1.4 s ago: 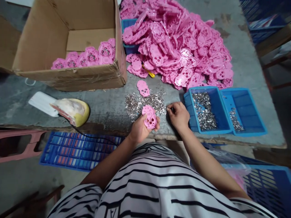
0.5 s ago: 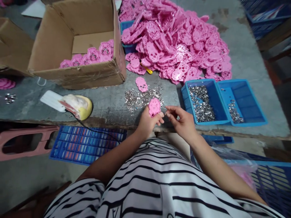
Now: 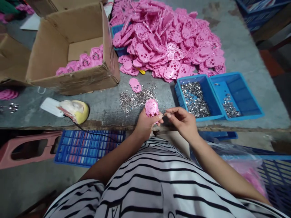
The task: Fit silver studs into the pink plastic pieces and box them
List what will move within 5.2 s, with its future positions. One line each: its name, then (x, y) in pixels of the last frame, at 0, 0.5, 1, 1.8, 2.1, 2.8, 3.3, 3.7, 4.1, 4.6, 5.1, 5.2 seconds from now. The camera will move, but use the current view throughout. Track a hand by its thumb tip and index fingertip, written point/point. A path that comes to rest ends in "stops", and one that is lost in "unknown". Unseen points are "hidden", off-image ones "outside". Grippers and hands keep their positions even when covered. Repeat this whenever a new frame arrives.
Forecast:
pink plastic piece: (152, 110) (153, 112) (154, 111) (152, 113) (152, 114) (146, 114) (142, 114) (140, 111) stops
left hand: (167, 116)/(158, 111) (168, 117)/(158, 112) (152, 106)/(160, 107) (161, 121)/(153, 107) (160, 121)/(153, 107) (147, 117)/(145, 103) (143, 117)/(141, 107) (143, 115)/(145, 106) (143, 115)/(145, 108) (144, 116)/(146, 108) (144, 117)/(145, 106) (144, 117)/(145, 105)
right hand: (166, 114)/(165, 112) (164, 117)/(164, 121) (161, 113)/(164, 116) (158, 115)/(161, 119) (157, 114)/(160, 119) (165, 106)/(167, 106) (164, 100)/(163, 99) (161, 101)/(160, 102) (159, 103)/(158, 103) stops

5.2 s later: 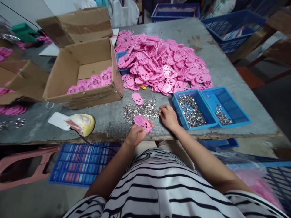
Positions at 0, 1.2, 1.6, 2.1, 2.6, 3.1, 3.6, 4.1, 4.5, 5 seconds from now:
pink plastic piece: (142, 124) (146, 118) (148, 121) (148, 121) (149, 123) (149, 122) (155, 123) (158, 117) (152, 117) (154, 121)
left hand: (147, 128)/(147, 117) (152, 120)/(149, 114) (156, 124)/(151, 118) (155, 125)/(152, 118) (157, 124)/(153, 118) (156, 124)/(154, 118) (163, 126)/(160, 120) (170, 121)/(163, 115) (161, 121)/(156, 117) (148, 110)/(158, 115)
right hand: (159, 113)/(158, 114) (160, 110)/(160, 111) (174, 104)/(173, 102) (183, 114)/(180, 115) (187, 114)/(184, 113) (189, 111)/(185, 110) (190, 110)/(188, 109) (170, 116)/(172, 116) (162, 120)/(163, 121) (161, 119)/(163, 125)

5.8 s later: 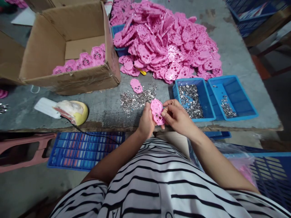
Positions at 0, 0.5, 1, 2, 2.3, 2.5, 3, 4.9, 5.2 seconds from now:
pink plastic piece: (158, 112) (157, 112) (157, 112) (157, 109) (152, 108) (151, 108) (154, 110) (155, 111) (157, 111)
left hand: (149, 98)/(163, 100) (150, 100)/(163, 107) (153, 100)/(162, 109) (168, 115)/(160, 108) (165, 112)/(157, 108) (167, 111)/(158, 108) (138, 101)/(156, 97) (146, 103)/(157, 103) (149, 104)/(158, 103)
right hand: (162, 112)/(164, 117) (185, 100)/(184, 97) (189, 102)/(187, 102) (168, 114)/(169, 111) (162, 113)/(166, 113) (162, 112)/(167, 115) (159, 112)/(162, 117) (212, 99)/(209, 98) (211, 100)/(207, 101)

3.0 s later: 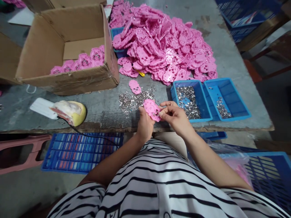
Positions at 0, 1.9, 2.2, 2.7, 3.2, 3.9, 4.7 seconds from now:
left hand: (137, 102)/(154, 98) (145, 104)/(155, 103) (148, 105)/(156, 104) (148, 106)/(156, 106) (171, 117)/(160, 109) (166, 119)/(161, 115) (160, 116)/(155, 109)
right hand: (157, 113)/(161, 117) (208, 100)/(205, 100) (207, 101)/(203, 102) (216, 98)/(209, 98) (166, 115)/(163, 116) (167, 118)/(162, 119) (160, 113)/(162, 119)

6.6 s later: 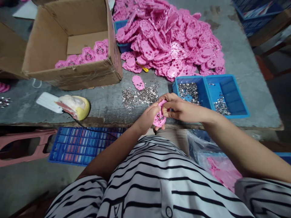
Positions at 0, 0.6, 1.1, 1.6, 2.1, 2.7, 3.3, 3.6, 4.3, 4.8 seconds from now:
pink plastic piece: (160, 114) (160, 114) (155, 110) (69, 3) (102, 34) (104, 40) stops
pink plastic piece: hidden hidden hidden hidden hidden hidden hidden (164, 54) (149, 143) (134, 136)
small pink skull-shaped plastic piece: (138, 83) (138, 83) (138, 83) (138, 83) (138, 83) (138, 83) (138, 83) (138, 83) (138, 83) (131, 74)
left hand: (163, 107)/(167, 108) (165, 116)/(168, 110) (159, 115)/(160, 106) (80, 17)/outside (109, 38)/(100, 29) (103, 31)/(99, 34) (174, 75)/(182, 68) (165, 63)/(169, 59) (154, 150)/(149, 143) (136, 130)/(137, 131)
right hand: (162, 114)/(167, 118) (162, 113)/(164, 116) (161, 103)/(161, 108) (158, 116)/(157, 119) (159, 118)/(158, 119) (160, 116)/(158, 119) (158, 117)/(157, 120) (160, 117)/(158, 120) (145, 88)/(147, 82) (131, 80)/(134, 74)

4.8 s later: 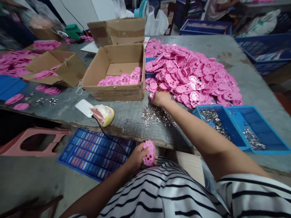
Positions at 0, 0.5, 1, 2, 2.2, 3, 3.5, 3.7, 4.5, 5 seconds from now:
pink plastic piece: (149, 153) (150, 146) (153, 139) (160, 123) (159, 121) (168, 126) stops
left hand: (153, 146)/(151, 148) (155, 141)/(154, 146) (160, 138)/(157, 141) (173, 126)/(165, 123) (170, 125)/(163, 122) (178, 134)/(170, 119) (180, 135)/(171, 120) (179, 135)/(170, 120) (177, 135)/(170, 120) (176, 135)/(169, 121)
right hand: (152, 100)/(154, 95) (170, 103)/(167, 103) (167, 107)/(163, 108) (167, 127)/(169, 126) (171, 125)/(170, 123) (174, 126)/(175, 130) (172, 127)/(175, 131) (172, 127)/(175, 131) (173, 127)/(175, 130) (169, 127)/(174, 130)

